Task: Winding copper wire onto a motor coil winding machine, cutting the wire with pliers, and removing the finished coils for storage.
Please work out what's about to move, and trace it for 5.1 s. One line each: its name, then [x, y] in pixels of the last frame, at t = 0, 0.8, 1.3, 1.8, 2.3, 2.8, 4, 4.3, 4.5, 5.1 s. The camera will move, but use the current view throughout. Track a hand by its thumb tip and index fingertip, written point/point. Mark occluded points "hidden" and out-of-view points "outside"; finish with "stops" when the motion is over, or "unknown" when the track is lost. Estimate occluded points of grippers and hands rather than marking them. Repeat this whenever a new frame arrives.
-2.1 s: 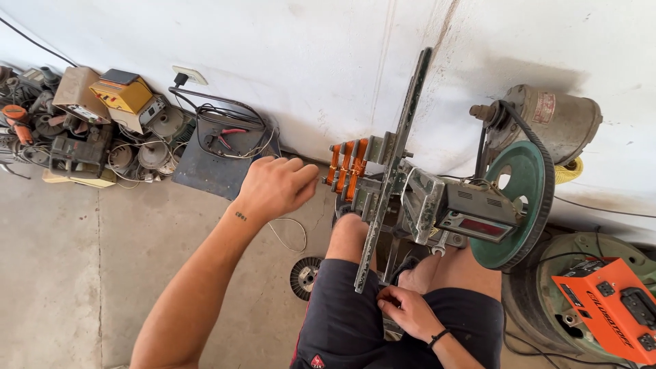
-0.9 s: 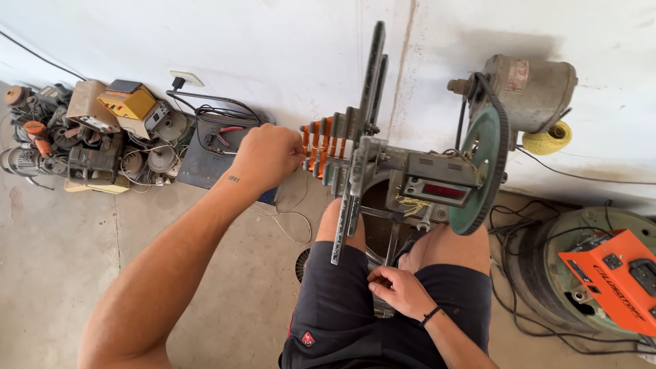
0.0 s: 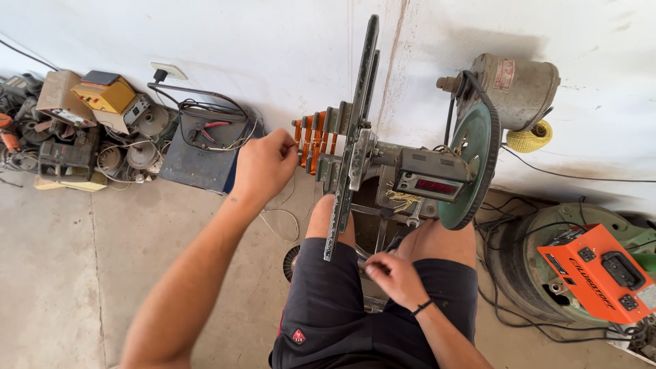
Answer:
silver wrench: [416, 213] [422, 210] [406, 283] [380, 240] [378, 236] [377, 227] [376, 231] [380, 229] [384, 234] [395, 247]
stepped metal winding form with slotted arms: [342, 147] [343, 148] [346, 152] [345, 150] [352, 148] [355, 150] [354, 148] [360, 149] [358, 150] [350, 155]
left hand: [289, 150]/[290, 153] [350, 226]/[342, 200] [356, 219]/[357, 200] [352, 213]/[330, 221] [357, 198]/[356, 207] [358, 198]/[355, 195] [355, 200]/[360, 193] [363, 186]/[363, 185] [361, 190]/[358, 188] [356, 203]/[351, 212]
right hand: [369, 269]/[365, 267] [424, 218]/[418, 223] [413, 317]/[403, 313] [382, 228]/[366, 245] [381, 219]/[368, 237] [368, 228]/[363, 233] [368, 241]/[364, 245] [370, 245]/[368, 248] [372, 221]/[376, 219] [381, 195]/[389, 208]

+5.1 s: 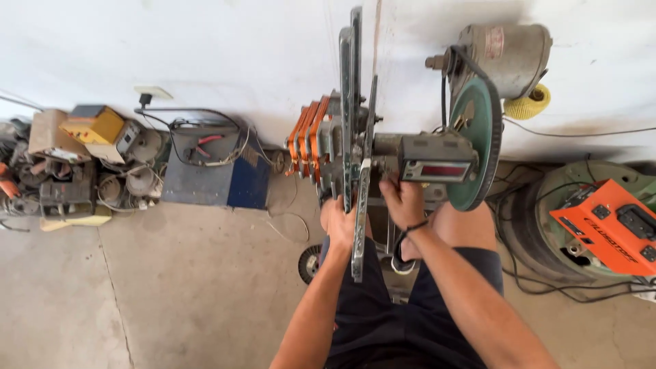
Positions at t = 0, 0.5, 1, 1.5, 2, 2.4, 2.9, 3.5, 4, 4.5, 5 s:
bundle of copper wire coils: [306, 138] [303, 145] [309, 152] [311, 150] [306, 145] [296, 141] [279, 125] [361, 273] [456, 352] [486, 337] [482, 331]
silver wrench: [404, 234] [413, 244] [441, 259] [433, 260] [435, 254] [447, 218] [431, 203] stops
left hand: [357, 194]/[354, 204] [335, 208]/[347, 193] [310, 165]/[323, 171] [309, 161]/[314, 172] [298, 156]/[286, 161] [269, 143]/[273, 137] [245, 127]/[241, 104] [319, 289]/[365, 289] [448, 333]/[455, 320] [459, 287]/[468, 293] [461, 284]/[462, 294]
right hand: [382, 182]/[392, 194] [403, 243]/[422, 256] [440, 262]/[448, 272] [435, 263]/[445, 271] [432, 259]/[448, 268] [446, 225]/[438, 222] [428, 193]/[431, 201] [429, 227]/[427, 219] [482, 335]/[468, 346] [527, 318]/[510, 341] [522, 312]/[500, 323]

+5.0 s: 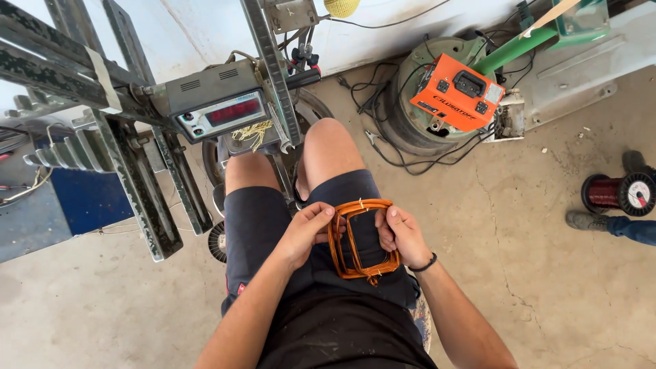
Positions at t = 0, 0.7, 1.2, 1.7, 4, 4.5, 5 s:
bundle of copper wire coils: [364, 240] [366, 246] [357, 237] [327, 171] outside outside outside
left hand: [333, 207]/[339, 215] [337, 215]/[353, 203] [333, 209]/[342, 202] [317, 153]/[306, 146] unknown
right hand: [392, 206]/[379, 223] [397, 212]/[377, 224] [378, 207]/[367, 198] [341, 140]/[334, 139] outside outside outside

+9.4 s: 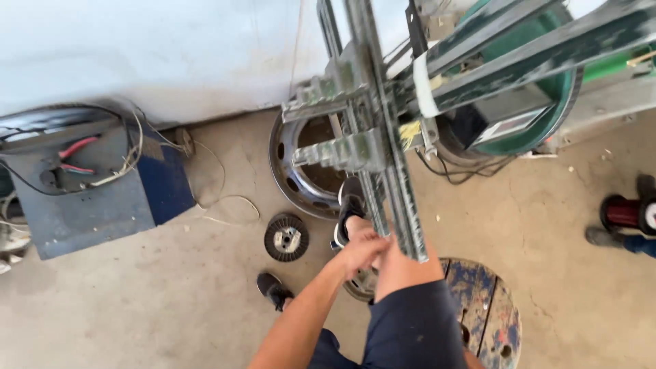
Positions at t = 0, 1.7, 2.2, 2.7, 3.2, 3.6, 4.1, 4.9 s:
stepped metal winding form with slotted arms: [369, 118] [409, 105] [331, 95] [360, 78] [364, 86] [363, 83] [360, 88] [358, 94]
left hand: [386, 244]/[382, 246] [620, 325]/[573, 242] [338, 197]/[321, 172] [343, 166]/[311, 150] [342, 172]/[310, 154] [344, 171]/[311, 151] [342, 178]/[314, 156] [343, 179]/[315, 157]

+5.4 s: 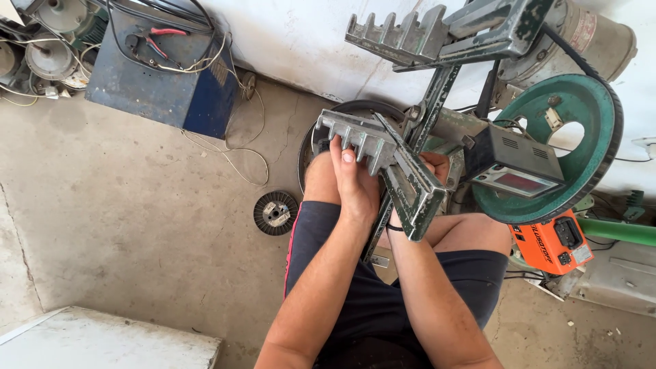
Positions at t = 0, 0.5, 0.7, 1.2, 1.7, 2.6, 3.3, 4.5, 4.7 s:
stepped metal winding form with slotted arms: [410, 105] [408, 105] [408, 109] [411, 107] [410, 108] [413, 106] [414, 108] [402, 108] [394, 103]
left hand: [349, 153]/[341, 129] [349, 156]/[339, 131] [348, 154]/[337, 132] [350, 153]/[334, 127] [349, 163]/[337, 141] [353, 166]/[338, 135] [358, 167]/[337, 129] [405, 229]/[347, 161] [391, 223]/[355, 167]
right hand: [444, 182]/[422, 185] [417, 157]/[417, 161] [426, 165]/[424, 162] [427, 164]/[423, 159] [424, 162]/[407, 164] [426, 158]/[414, 164] [414, 160]/[400, 165] [450, 216]/[450, 213] [445, 202]/[437, 205]

